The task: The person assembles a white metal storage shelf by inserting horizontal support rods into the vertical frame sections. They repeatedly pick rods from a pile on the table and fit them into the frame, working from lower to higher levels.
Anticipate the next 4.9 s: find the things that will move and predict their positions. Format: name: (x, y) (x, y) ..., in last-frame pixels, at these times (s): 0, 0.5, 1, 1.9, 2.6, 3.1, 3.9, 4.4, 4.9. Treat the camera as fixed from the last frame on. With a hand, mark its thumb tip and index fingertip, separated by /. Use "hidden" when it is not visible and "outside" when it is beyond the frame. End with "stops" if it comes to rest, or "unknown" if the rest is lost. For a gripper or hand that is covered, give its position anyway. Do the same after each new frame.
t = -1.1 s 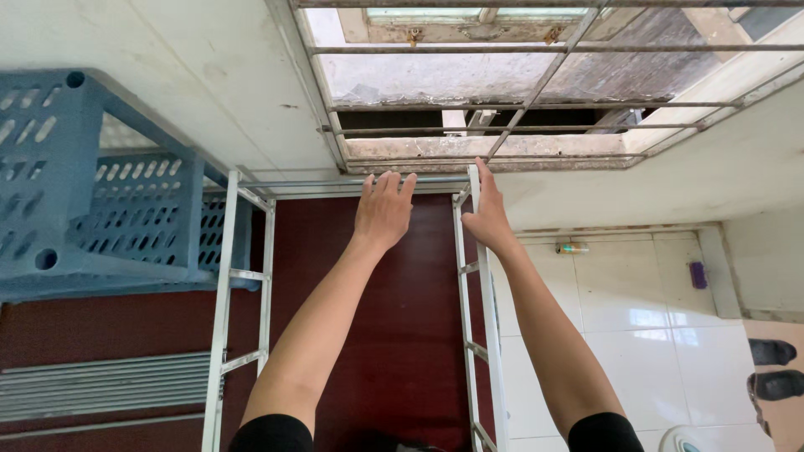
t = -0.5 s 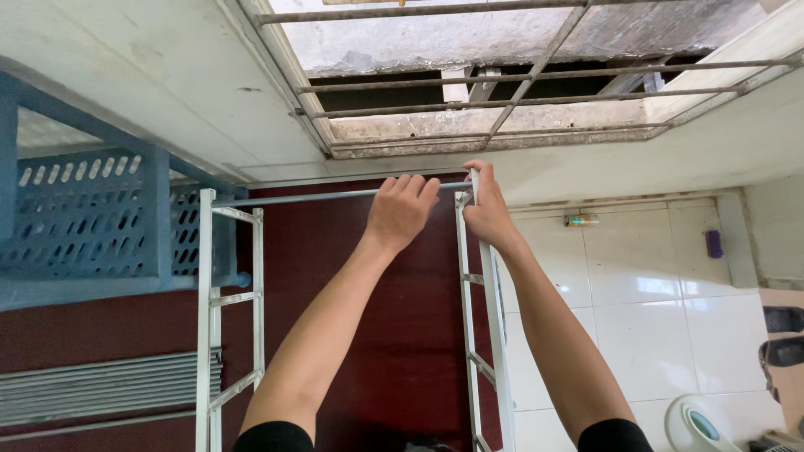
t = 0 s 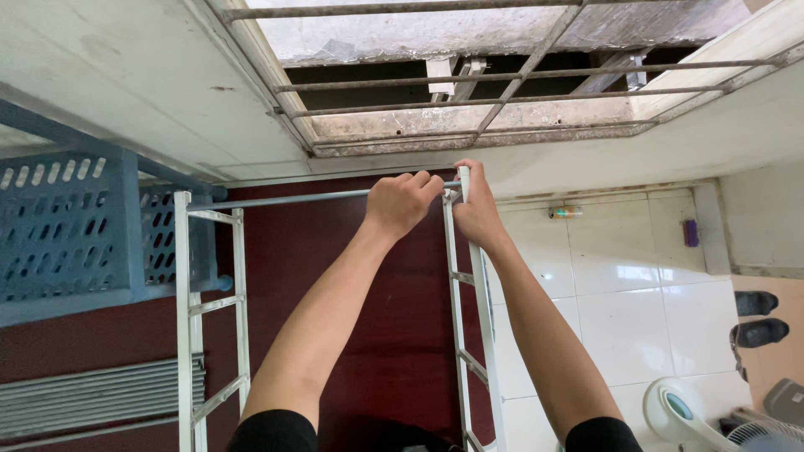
white ladder-shaped side frame: (475, 320) (471, 321) (472, 324) (477, 317) (474, 317) (473, 316) (437, 318) stops
gray metal support rod: (324, 196) (324, 194) (321, 198) (310, 193) (330, 180) (329, 180) (333, 187) stops
left hand: (440, 190)/(430, 190) (442, 191)/(430, 185) (440, 190)/(439, 183) (424, 175)/(413, 179) (410, 167)/(419, 160) (387, 195)/(402, 171) (399, 272)/(413, 260) (406, 267)/(417, 259) (355, 222)/(349, 194)
right hand: (450, 196)/(457, 166) (454, 198)/(456, 167) (450, 199)/(455, 167) (488, 201)/(486, 164) (462, 204)/(473, 174) (486, 201)/(481, 192) (467, 229)/(474, 208) (471, 242)/(479, 219) (405, 220)/(404, 187)

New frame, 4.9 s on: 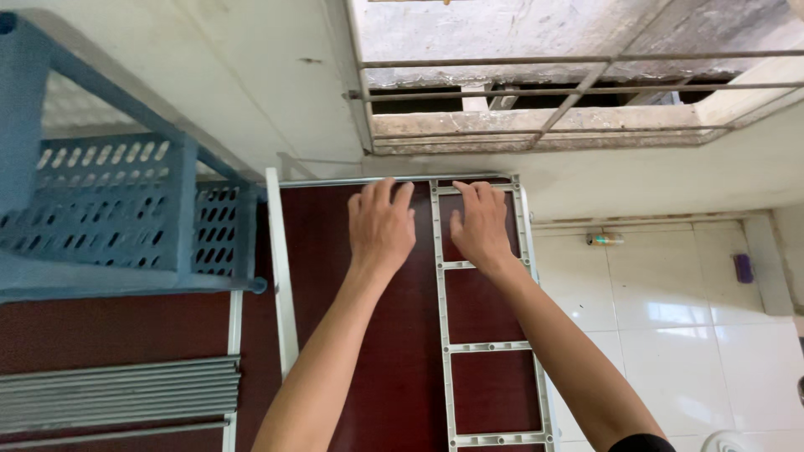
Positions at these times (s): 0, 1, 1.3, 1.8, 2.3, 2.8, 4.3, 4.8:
white ladder-shaped side frame: (284, 308) (269, 336) (267, 340) (270, 341) (264, 343) (280, 340) (422, 402) (492, 421)
gray metal support rod: (394, 180) (439, 187) (440, 191) (444, 190) (458, 203) (381, 239) (534, 303) (549, 350)
left hand: (411, 214)/(407, 186) (317, 204)/(302, 171) (321, 202)/(309, 169) (323, 203)/(312, 171) (315, 203)/(299, 168) (313, 196)/(300, 163) (393, 328)/(376, 290) (433, 336)/(414, 303)
right hand: (456, 215)/(457, 183) (346, 197)/(347, 182) (349, 186)/(353, 185) (355, 192)/(364, 182) (382, 183)/(380, 187) (341, 246)/(340, 227) (450, 275)/(447, 256) (532, 341)/(545, 349)

